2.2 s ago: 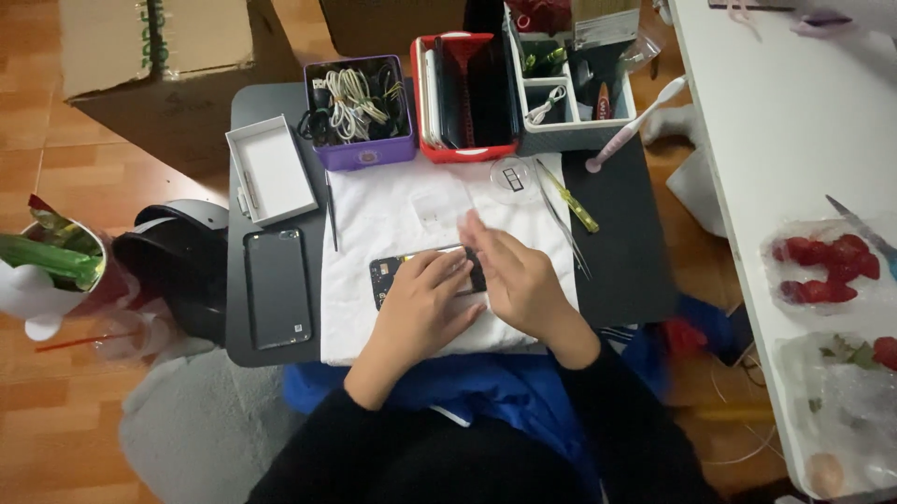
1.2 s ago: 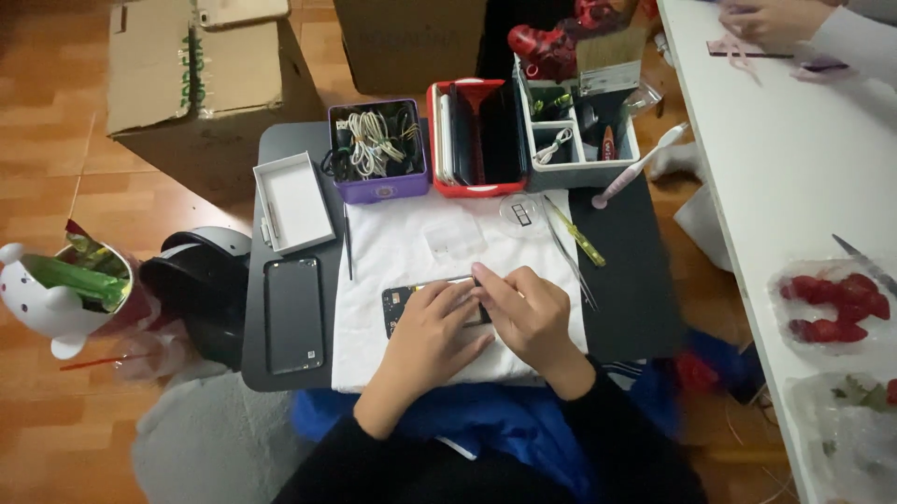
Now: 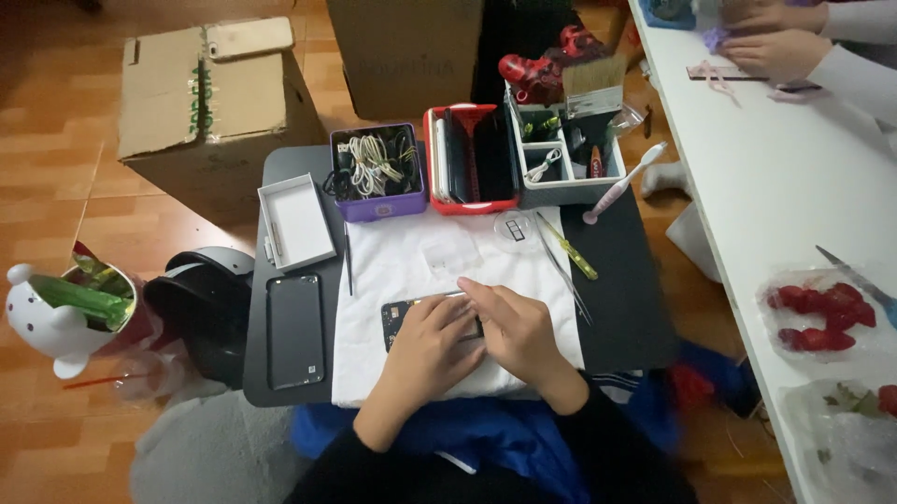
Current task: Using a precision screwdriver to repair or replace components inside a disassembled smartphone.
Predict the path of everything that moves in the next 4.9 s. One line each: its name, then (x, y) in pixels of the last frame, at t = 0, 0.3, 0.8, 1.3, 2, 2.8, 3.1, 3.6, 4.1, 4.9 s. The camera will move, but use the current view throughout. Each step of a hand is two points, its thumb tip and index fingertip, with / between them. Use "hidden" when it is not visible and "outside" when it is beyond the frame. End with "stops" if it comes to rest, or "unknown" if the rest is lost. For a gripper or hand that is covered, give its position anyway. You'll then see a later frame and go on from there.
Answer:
red precision screwdriver: hidden (496, 300) (511, 313) (518, 311) (521, 311) stops
left hand: (485, 347)/(476, 313) (481, 348)/(475, 311) (476, 340)/(475, 313) (425, 293)/(428, 275) (417, 291)/(421, 276) (432, 291)/(438, 285) (448, 303)/(461, 295) (462, 288)/(467, 288) (469, 288)/(469, 284) (472, 290)/(470, 282)
right hand: (478, 302)/(460, 283) (486, 297)/(491, 274) (495, 310)/(512, 290) (511, 303)/(532, 284) (511, 303)/(530, 284) (522, 300)/(543, 280) stops

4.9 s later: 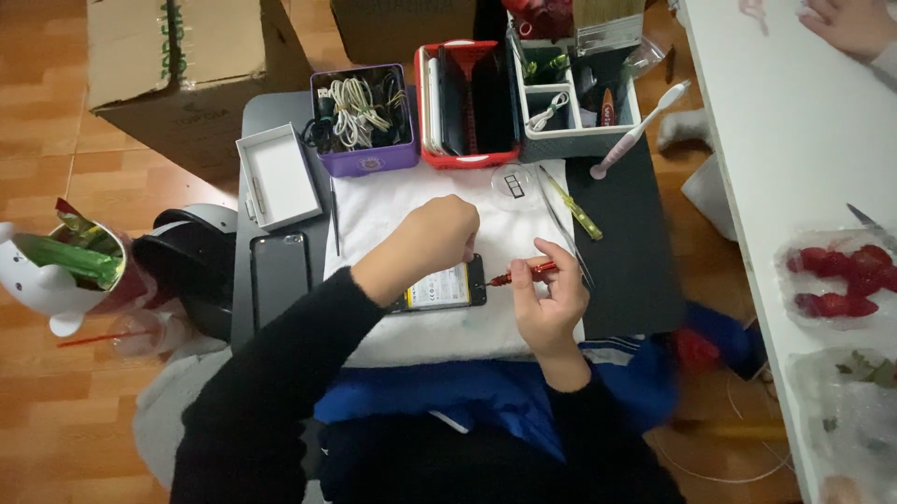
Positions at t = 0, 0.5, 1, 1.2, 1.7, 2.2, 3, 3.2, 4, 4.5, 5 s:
red precision screwdriver: (523, 273) (523, 273) (523, 272) (524, 272) (521, 263) (511, 270) (503, 276) (504, 273) (528, 266) stops
left hand: (465, 250)/(464, 243) (465, 253)/(464, 245) (466, 252)/(467, 245) (460, 252)/(460, 248) (452, 269)/(458, 257) (460, 276)/(460, 256) (450, 263)/(458, 247) (454, 261)/(463, 249) (474, 283)/(470, 264) (483, 296)/(468, 255) (477, 290)/(471, 261)
right hand: (518, 262)/(539, 241) (519, 260)/(540, 240) (517, 261)/(539, 241) (520, 259)/(541, 239) (512, 257)/(539, 242) (487, 262)/(504, 259) (487, 269)/(501, 273) (490, 264)/(506, 268) (522, 255)/(540, 257) (520, 260)/(538, 256) (516, 259)/(535, 254)

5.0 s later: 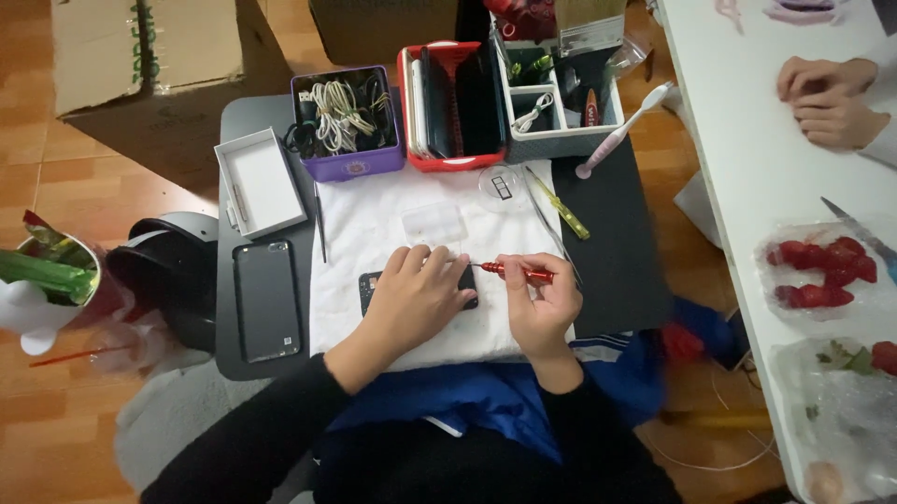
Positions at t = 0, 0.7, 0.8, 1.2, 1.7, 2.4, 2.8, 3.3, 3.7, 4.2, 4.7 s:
left hand: (469, 293)/(462, 264) (459, 286)/(459, 266) (459, 277)/(459, 263) (455, 279)/(457, 268) (460, 286)/(467, 265) (452, 289)/(456, 261) (457, 294)/(463, 273) (466, 308)/(469, 290) (466, 310)/(470, 307) (441, 309)/(439, 310) (459, 310)/(465, 307)
right hand: (508, 262)/(526, 256) (509, 261)/(525, 255) (508, 261)/(524, 255) (513, 260)/(530, 254) (531, 251)/(547, 245) stops

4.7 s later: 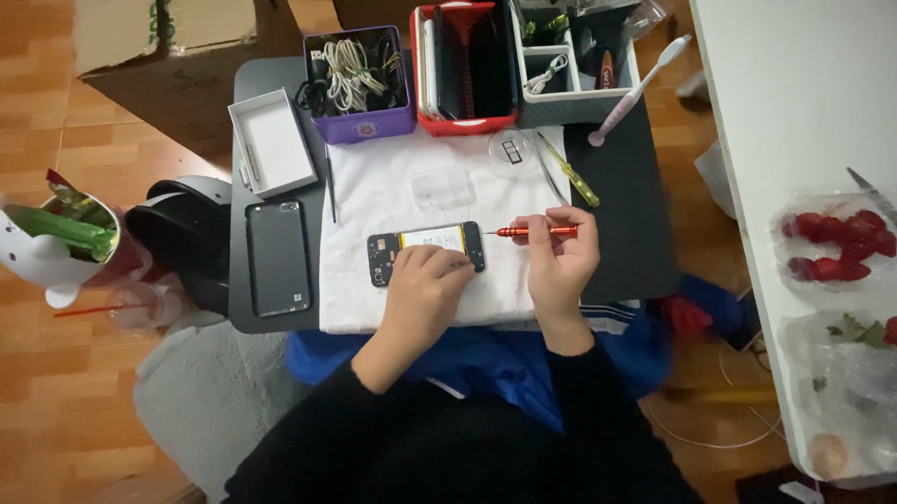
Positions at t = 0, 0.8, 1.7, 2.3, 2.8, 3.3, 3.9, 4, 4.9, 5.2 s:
red precision screwdriver: (534, 232) (535, 233) (529, 257) (517, 259) (515, 258) (512, 257) stops
left hand: (464, 273)/(471, 270) (462, 280)/(467, 272) (476, 300)/(468, 267) (462, 292)/(463, 273) stops
right hand: (538, 213)/(552, 211) (538, 215)/(549, 213) (532, 245)/(544, 234) (517, 248)/(527, 231) (513, 247)/(521, 230) (509, 247)/(519, 230) (506, 248)/(516, 231) stops

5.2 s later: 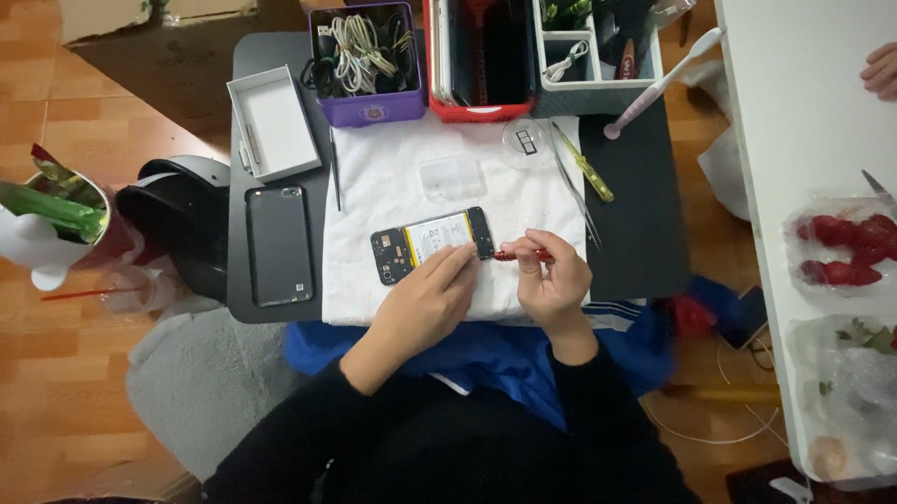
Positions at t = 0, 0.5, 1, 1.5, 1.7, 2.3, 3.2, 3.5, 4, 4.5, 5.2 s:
red precision screwdriver: (521, 255) (513, 253) (501, 252) (488, 250) (483, 250) (495, 238) (488, 239) hidden hidden hidden (527, 239)
opened smartphone with exposed battery: (432, 245) (431, 246) (432, 247) (432, 247) (431, 247) (432, 247) (430, 247) (433, 247) (431, 247) (431, 249) (414, 251)
left hand: (471, 285)/(476, 267) (471, 286)/(478, 268) (471, 286)/(476, 268) (469, 288)/(476, 267) (470, 285)/(477, 266) (470, 287)/(477, 268) (469, 285)/(478, 265) (471, 287)/(480, 266) (471, 287)/(478, 268) (472, 286)/(479, 265) (450, 284)/(456, 271)
right hand: (519, 247)/(527, 230) (509, 244)/(515, 229) (485, 243)/(476, 213) (468, 260)/(467, 208) (476, 242)/(469, 219) (490, 241)/(483, 195) (487, 234)/(472, 205) (483, 238)/(466, 200) (474, 246)/(458, 223) (481, 248)/(469, 222) (535, 221)/(550, 200)

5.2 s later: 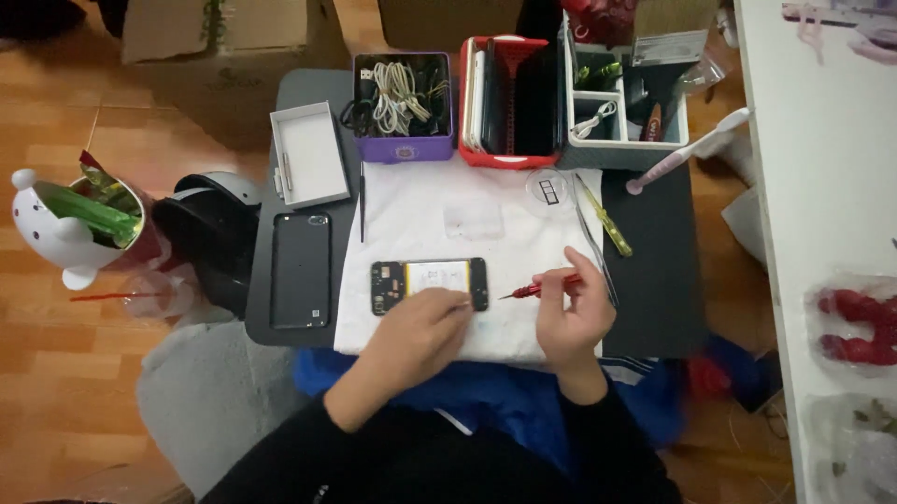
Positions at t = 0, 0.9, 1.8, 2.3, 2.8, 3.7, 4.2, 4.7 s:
left hand: (462, 323)/(469, 311) (453, 236)/(448, 233) (449, 246)/(453, 243) (460, 245)/(462, 241) (467, 245)/(468, 239) (461, 234)/(460, 234) (466, 284)/(466, 274) (472, 313)/(475, 308)
right hand: (552, 271)/(568, 252) (550, 275)/(558, 254) stops

